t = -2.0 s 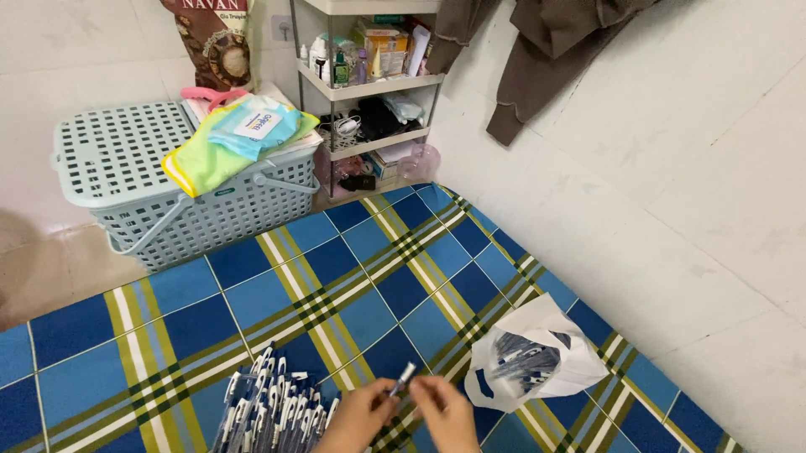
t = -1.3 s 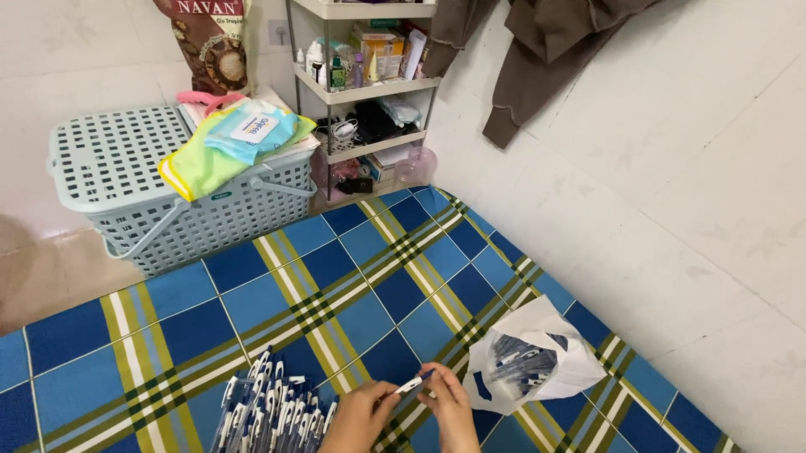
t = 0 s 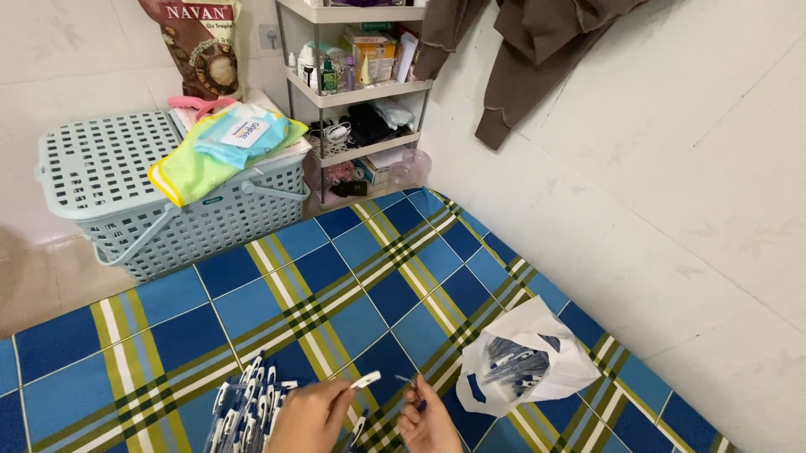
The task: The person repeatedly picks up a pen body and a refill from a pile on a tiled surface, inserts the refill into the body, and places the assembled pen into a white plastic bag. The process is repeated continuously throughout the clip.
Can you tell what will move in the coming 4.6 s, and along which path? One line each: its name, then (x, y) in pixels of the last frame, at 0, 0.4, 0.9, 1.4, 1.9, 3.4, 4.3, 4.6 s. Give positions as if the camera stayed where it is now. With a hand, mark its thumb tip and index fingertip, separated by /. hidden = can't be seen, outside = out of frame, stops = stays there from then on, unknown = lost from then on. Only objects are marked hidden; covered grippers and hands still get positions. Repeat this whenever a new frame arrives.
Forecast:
clear pen with white clip: (356, 385) (364, 393) (371, 398) (374, 401) (381, 408) (350, 408) hidden hidden
blue pen refill: (408, 381) (408, 386) (428, 382) hidden hidden hidden hidden hidden
left hand: (352, 391)/(354, 397) (364, 393)/(375, 396) (370, 405)/(362, 403) (371, 409)/(365, 404) (381, 414)/(373, 412) (347, 428)/(341, 399) (310, 432)/(313, 388) (326, 425)/(321, 385)
right hand: (421, 377)/(415, 388) (422, 374)/(414, 389) (437, 369)/(428, 385) (416, 375)/(404, 370) (424, 374)/(410, 377) (343, 445)/(352, 443) (499, 371)/(494, 351) (497, 377)/(488, 363)

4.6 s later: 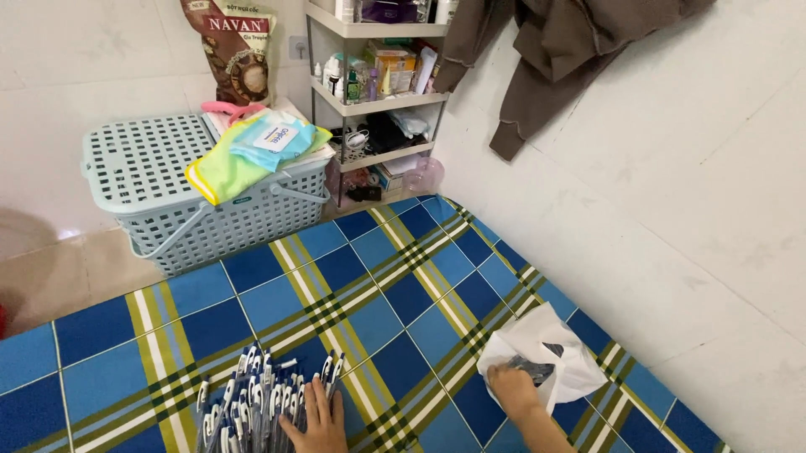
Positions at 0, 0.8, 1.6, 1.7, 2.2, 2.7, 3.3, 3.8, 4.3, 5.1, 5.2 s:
clear pen with white clip: hidden hidden (370, 395) (382, 399) (406, 415) (399, 411) (393, 398) (365, 406) (368, 403) (390, 419) (398, 422)
clear pen with white clip: hidden hidden (414, 402) (440, 388) stops
blue pen refill: hidden hidden hidden hidden hidden (455, 410) (420, 404) (413, 395) (443, 402) (428, 399) hidden
left hand: (339, 422)/(335, 383) (350, 424)/(348, 383) (377, 398)/(380, 402) (383, 410)/(392, 411) (410, 418)/(407, 420) (404, 415)/(402, 418) (381, 400)/(379, 397) (356, 413)/(364, 400) (367, 392)/(388, 400) (387, 424)/(394, 418) (392, 427)/(402, 420)
right hand: (504, 383)/(495, 369) (535, 378)/(528, 376) (407, 430)/(394, 420) (431, 411)/(412, 407) (426, 386)/(415, 389) (452, 406)/(448, 385) (421, 392)/(422, 398) (437, 383)/(423, 388) (446, 387)/(439, 395) (452, 379)/(436, 385) (424, 398)/(413, 407)

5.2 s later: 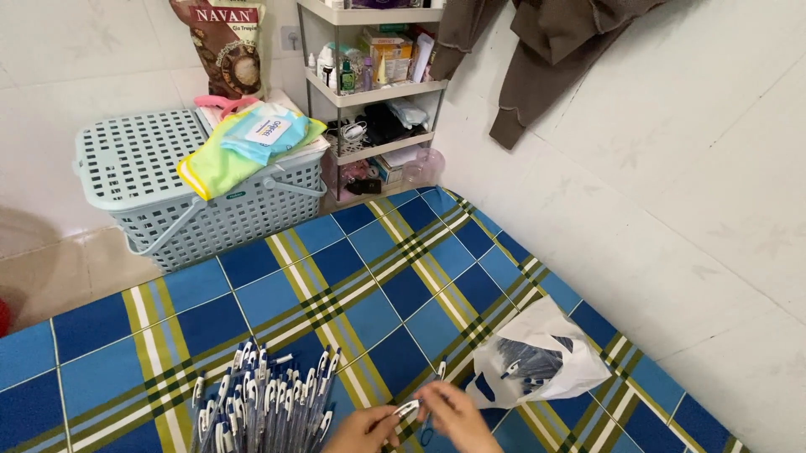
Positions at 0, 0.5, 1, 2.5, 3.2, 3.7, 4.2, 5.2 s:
clear pen with white clip: (440, 375) (440, 375) (440, 375) (383, 404) (395, 410) (390, 406) (389, 396) (351, 382)
blue pen refill: hidden hidden hidden hidden hidden (459, 399) (420, 399) (440, 386)
left hand: (394, 417)/(404, 410) (402, 420)/(415, 419) (403, 416)/(416, 415) (388, 404)/(381, 408) (404, 421)/(396, 414) (391, 412)/(391, 408) (367, 396)/(377, 394) (343, 363)/(355, 360)
right hand: (426, 389)/(415, 398) (447, 371)/(431, 374) (455, 366)/(437, 378) (375, 441)/(387, 418) (420, 381)/(410, 384) (459, 385)/(451, 375) (422, 385)/(415, 392) (446, 379)/(429, 380)

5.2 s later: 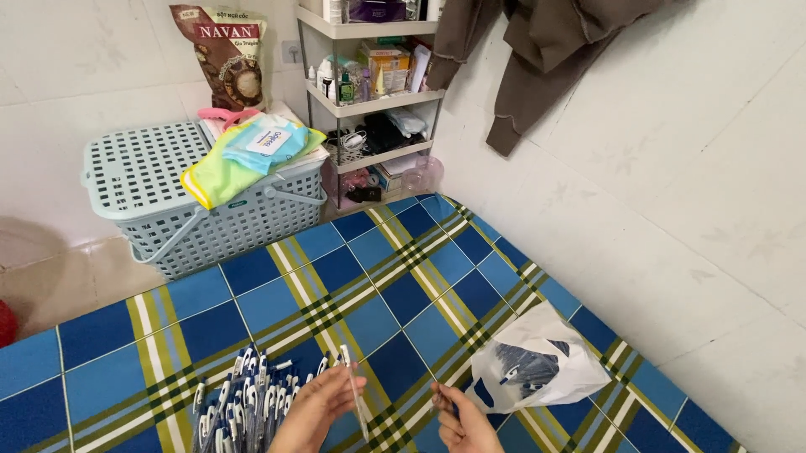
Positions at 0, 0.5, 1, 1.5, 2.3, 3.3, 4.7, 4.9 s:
clear pen with white clip: (353, 384) (381, 399) (385, 404) (388, 403) (407, 422) (404, 424) (348, 400) hidden
left hand: (345, 367)/(357, 364) (383, 408)/(386, 399) (385, 411)/(387, 403) (387, 412)/(389, 405) (405, 428)/(409, 424) (401, 421)/(410, 427) (341, 407)/(343, 410) (328, 399)/(314, 389)
right hand: (448, 384)/(431, 385) (467, 369)/(457, 367) (470, 367)/(459, 364) (467, 367)/(456, 365) (443, 382)/(438, 378) (433, 394)/(425, 388) (476, 375)/(473, 371) (504, 390)/(506, 368)

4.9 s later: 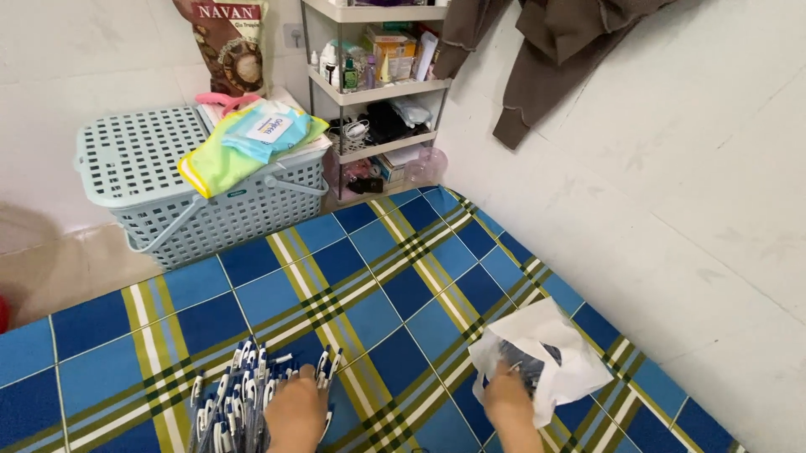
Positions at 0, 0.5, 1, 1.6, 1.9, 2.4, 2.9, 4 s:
clear pen with white clip: hidden hidden (408, 409) (392, 395) (390, 408) (376, 383) (373, 374) (393, 400)
blue pen refill: hidden hidden hidden (479, 385) (409, 422) (416, 385) (435, 382) hidden
left hand: (325, 392)/(312, 382) (363, 389)/(360, 368) (411, 418)/(412, 407) (399, 405)/(400, 395) (380, 403)/(385, 401) (370, 391)/(377, 381) (365, 373)/(375, 371) (391, 400)/(396, 394)
right hand: (502, 385)/(504, 363) (482, 389)/(482, 376) (427, 394)/(429, 394) (485, 378)/(483, 368) (405, 394)/(389, 414) (430, 382)/(420, 378) (451, 375)/(438, 372) (448, 377)/(431, 356)

